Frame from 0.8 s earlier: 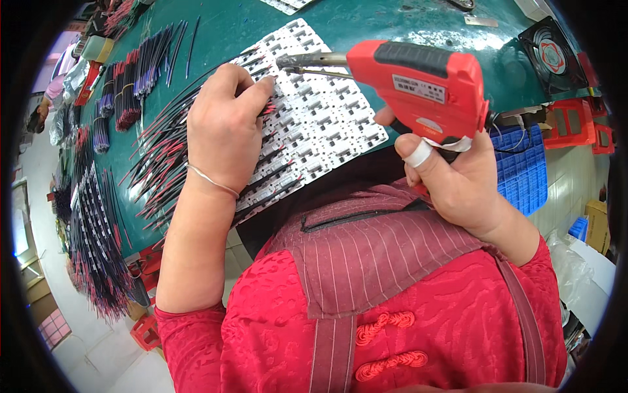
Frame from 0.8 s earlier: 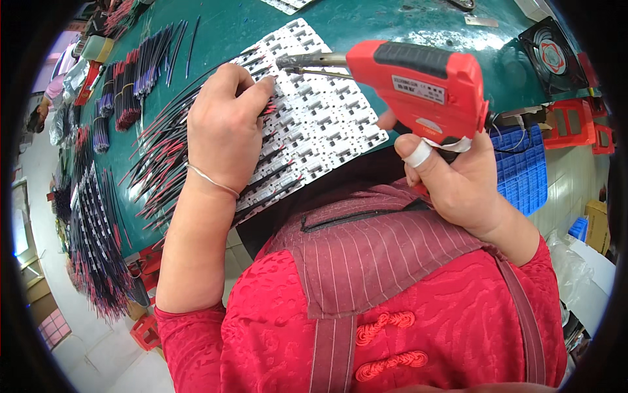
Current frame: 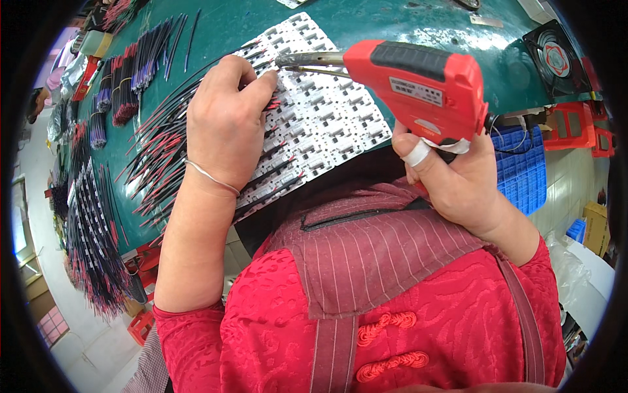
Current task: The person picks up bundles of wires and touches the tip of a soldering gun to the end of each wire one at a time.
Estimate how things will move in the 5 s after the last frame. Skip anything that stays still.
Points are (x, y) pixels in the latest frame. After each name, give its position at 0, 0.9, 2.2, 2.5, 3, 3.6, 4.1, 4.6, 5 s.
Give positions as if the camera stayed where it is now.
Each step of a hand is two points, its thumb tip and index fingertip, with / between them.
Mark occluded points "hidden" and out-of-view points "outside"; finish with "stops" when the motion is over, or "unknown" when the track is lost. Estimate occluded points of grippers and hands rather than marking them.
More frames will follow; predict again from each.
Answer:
red soldering gun: (416, 87) (427, 89) (438, 90) (439, 92) (439, 95) (446, 102) (445, 104) (441, 105) (438, 106)
handful of black and red wires: (269, 105) (249, 98) (247, 111) (229, 105) (251, 116) (275, 120) (271, 119) (273, 120) (277, 119)
left hand: (257, 95)/(272, 78) (238, 98)/(265, 74) (243, 107)/(266, 78) (227, 107)/(245, 73) (230, 105)/(258, 66) (254, 117)/(276, 91) (244, 115)/(272, 77) (254, 119)/(276, 89) (258, 118)/(278, 92)
right hand: (397, 146)/(397, 118) (406, 146)/(407, 116) (413, 147)/(412, 112) (414, 149)/(412, 114) (416, 150)/(414, 118) (422, 160)/(420, 124) (419, 162)/(420, 125) unknown

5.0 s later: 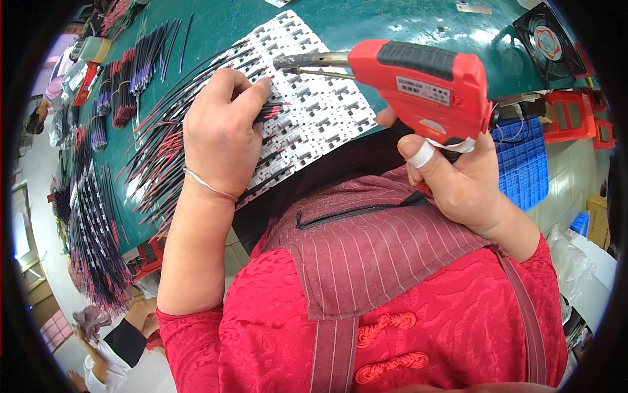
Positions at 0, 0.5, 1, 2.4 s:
handful of black and red wires: (267, 112) (265, 111) (264, 110) (248, 104)
left hand: (249, 113)/(267, 85) (248, 104)/(267, 84) (247, 105)/(266, 84) (233, 102)/(260, 81)
right hand: (403, 147)/(401, 112) (395, 145)/(392, 110) (395, 147)/(393, 113) (396, 154)/(394, 125)

